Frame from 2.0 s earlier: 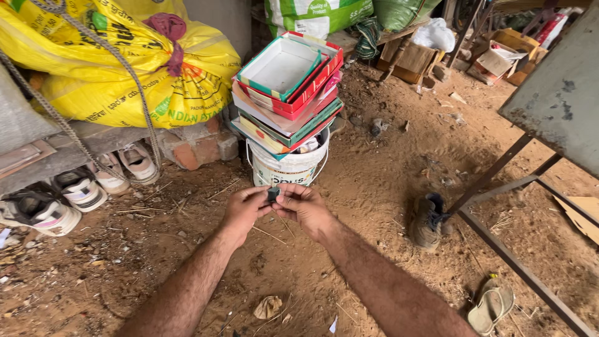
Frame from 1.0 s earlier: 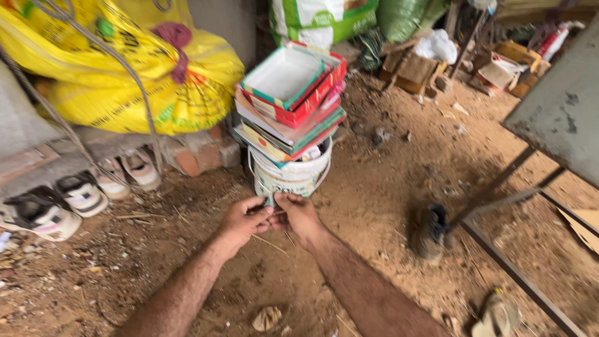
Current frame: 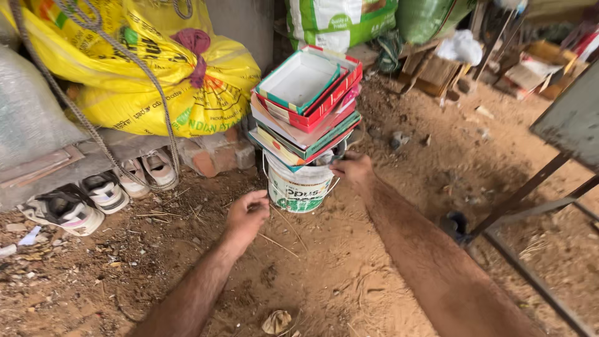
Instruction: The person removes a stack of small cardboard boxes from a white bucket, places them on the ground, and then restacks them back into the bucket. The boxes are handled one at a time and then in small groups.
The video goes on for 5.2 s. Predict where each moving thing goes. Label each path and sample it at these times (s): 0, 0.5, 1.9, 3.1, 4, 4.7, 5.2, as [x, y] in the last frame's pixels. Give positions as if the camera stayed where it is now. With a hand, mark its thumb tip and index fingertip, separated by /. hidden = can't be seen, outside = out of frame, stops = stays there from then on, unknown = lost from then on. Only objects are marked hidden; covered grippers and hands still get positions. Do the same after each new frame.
white plastic bucket: [299, 184] [299, 184] [299, 184] [299, 184] [301, 181] [286, 218] [268, 240]
stack of red cardboard boxes: [308, 101] [308, 101] [308, 101] [308, 101] [308, 101] [272, 118] [259, 146]
stack of green and cream cardboard boxes: [303, 148] [303, 148] [303, 148] [303, 148] [303, 148] [261, 192] [245, 219]
small green-rimmed white box: [299, 81] [299, 81] [299, 81] [299, 81] [299, 81] [267, 105] [260, 138]
left hand: [267, 213]/[265, 193] [252, 202]/[251, 191] [264, 187]/[263, 178] [268, 196]/[267, 185] [247, 196]/[245, 185] [197, 167]/[201, 166] [188, 179]/[205, 181]
right hand: [332, 161]/[334, 154] [336, 158]/[347, 151] [327, 161]/[329, 158] [316, 182]/[321, 162] [318, 163]/[312, 170] [310, 183]/[309, 188] [286, 188]/[281, 201]

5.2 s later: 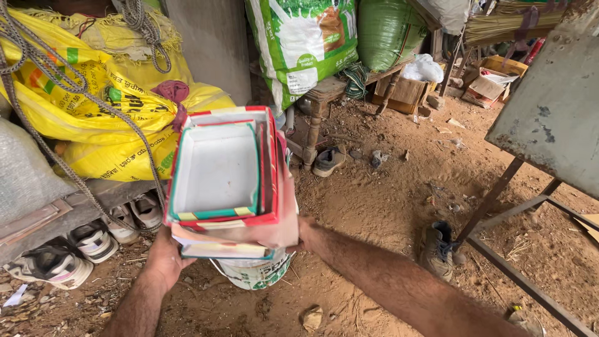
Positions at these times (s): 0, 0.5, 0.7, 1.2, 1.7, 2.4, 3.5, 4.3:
white plastic bucket: [253, 268] [257, 283] [294, 213] [245, 268] [239, 270] [255, 269] stops
stack of red cardboard boxes: [231, 178] [235, 202] [276, 317] [276, 317] [276, 317] [276, 317] outside outside
stack of green and cream cardboard boxes: [227, 249] [289, 166] [262, 176] [248, 202] stops
small green-rimmed white box: [217, 169] [234, 190] [220, 244] [220, 244] [220, 244] [220, 244] outside outside
left hand: [171, 218]/[188, 218] [199, 237]/[208, 236] [201, 234]/[208, 235] [203, 236]/[207, 239] [200, 228]/[204, 235] [189, 258]/[191, 255] outside/[258, 334] outside
right hand: [267, 216]/[264, 229] [280, 219]/[274, 231] [290, 223]/[289, 234] [286, 218]/[281, 232] [291, 230]/[283, 236] [329, 295]/[325, 277] [347, 326]/[340, 333] outside

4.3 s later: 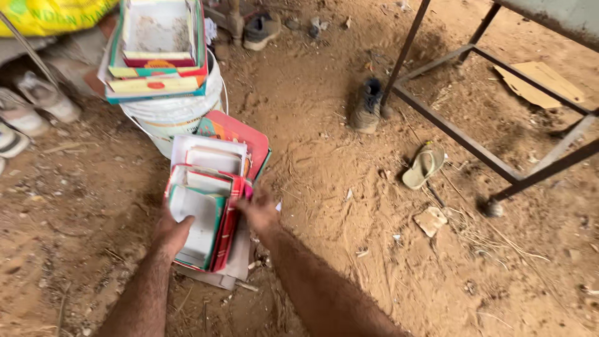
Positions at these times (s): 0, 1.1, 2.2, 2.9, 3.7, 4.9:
stack of red cardboard boxes: [211, 208] [237, 200] [255, 183] [234, 197] [114, 242] [122, 222]
small green-rimmed white box: [195, 225] [224, 200] [241, 174] [228, 191] [95, 236] [109, 219]
left hand: [196, 216]/[164, 196] [190, 197]/[186, 196] [210, 169]/[201, 160] [193, 184]/[201, 195] [66, 273]/[93, 272] [108, 255]/[92, 258]
right hand: [236, 202]/[253, 195] [269, 189]/[271, 185] [283, 180]/[287, 176] [262, 183]/[263, 188] [152, 224]/[179, 219] [177, 228]/[181, 219]

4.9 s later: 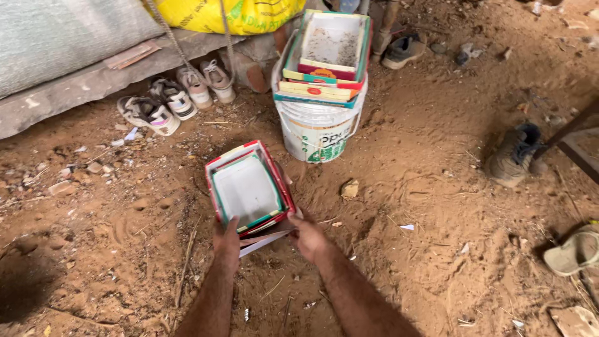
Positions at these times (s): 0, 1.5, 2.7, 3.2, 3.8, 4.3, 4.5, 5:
stack of green and cream cardboard boxes: [325, 59] [325, 59] [326, 54] [326, 59] [329, 74] [339, 84] [345, 94] [363, 138]
small maroon box with dirty white inside: [331, 43] [331, 43] [335, 39] [333, 38] [334, 54] [348, 64] [351, 78] [377, 131]
left hand: [234, 219]/[219, 217] [261, 42]/[260, 50] [288, 92]/[285, 85] [286, 94]/[286, 95] [287, 108]/[292, 113] [292, 125]/[279, 111] [292, 142]/[280, 118] [334, 127]/[311, 125]
right hand: [290, 216]/[293, 208] [398, 72]/[391, 81] [361, 73]/[353, 87] [367, 73]/[356, 85] [383, 61]/[366, 91] [380, 91]/[368, 113] [389, 80]/[374, 109] [397, 159]/[391, 152]

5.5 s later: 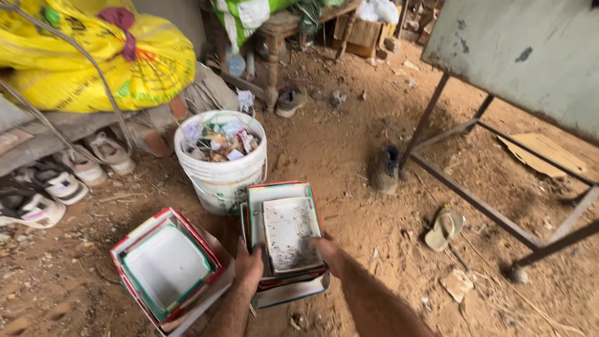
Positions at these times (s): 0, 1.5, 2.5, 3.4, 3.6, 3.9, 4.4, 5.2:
stack of green and cream cardboard boxes: [285, 243] [284, 272] [278, 274] stops
small green-rimmed white box: [168, 267] [168, 267] [162, 271] [168, 267] [163, 255] [184, 249] [207, 250] [203, 255]
small maroon box with dirty white inside: [292, 234] [286, 263] [279, 251] [238, 232] [233, 219] [219, 216] [226, 228] [231, 236]
left hand: [259, 243]/[239, 235] [266, 284]/[260, 279] [177, 260]/[164, 258] [149, 293]/[140, 302] [142, 276]/[132, 277] [172, 257]/[162, 245] [195, 247]/[185, 233] [192, 229]/[185, 228]
right hand: [311, 245]/[308, 233] [308, 268]/[306, 263] [304, 248]/[304, 246] [266, 229]/[263, 227] [261, 220]/[260, 217] [250, 214]/[254, 209] [255, 227]/[252, 224] [256, 237]/[252, 234]

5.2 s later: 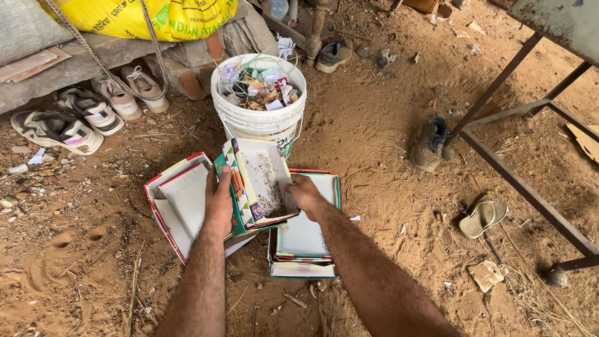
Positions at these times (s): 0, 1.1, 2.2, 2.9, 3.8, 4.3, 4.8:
small green-rimmed white box: [234, 197] [243, 188] [259, 183] [262, 189] [263, 191] [240, 187] [226, 198]
small maroon box with dirty white inside: [262, 182] [267, 223] [259, 141] [260, 145] [270, 146] [279, 186] [310, 157]
left hand: [225, 168]/[217, 166] [219, 186]/[211, 176] [230, 166]/[228, 152] [225, 152]/[234, 165] [229, 145]/[230, 136] [207, 171]/[214, 175] [193, 182]/[201, 186]
right hand: [286, 187]/[282, 184] [280, 181]/[278, 178] [299, 152]/[292, 153] [293, 158]/[293, 149] [295, 158]/[294, 155] [276, 153]/[267, 163] [333, 147]/[337, 149]

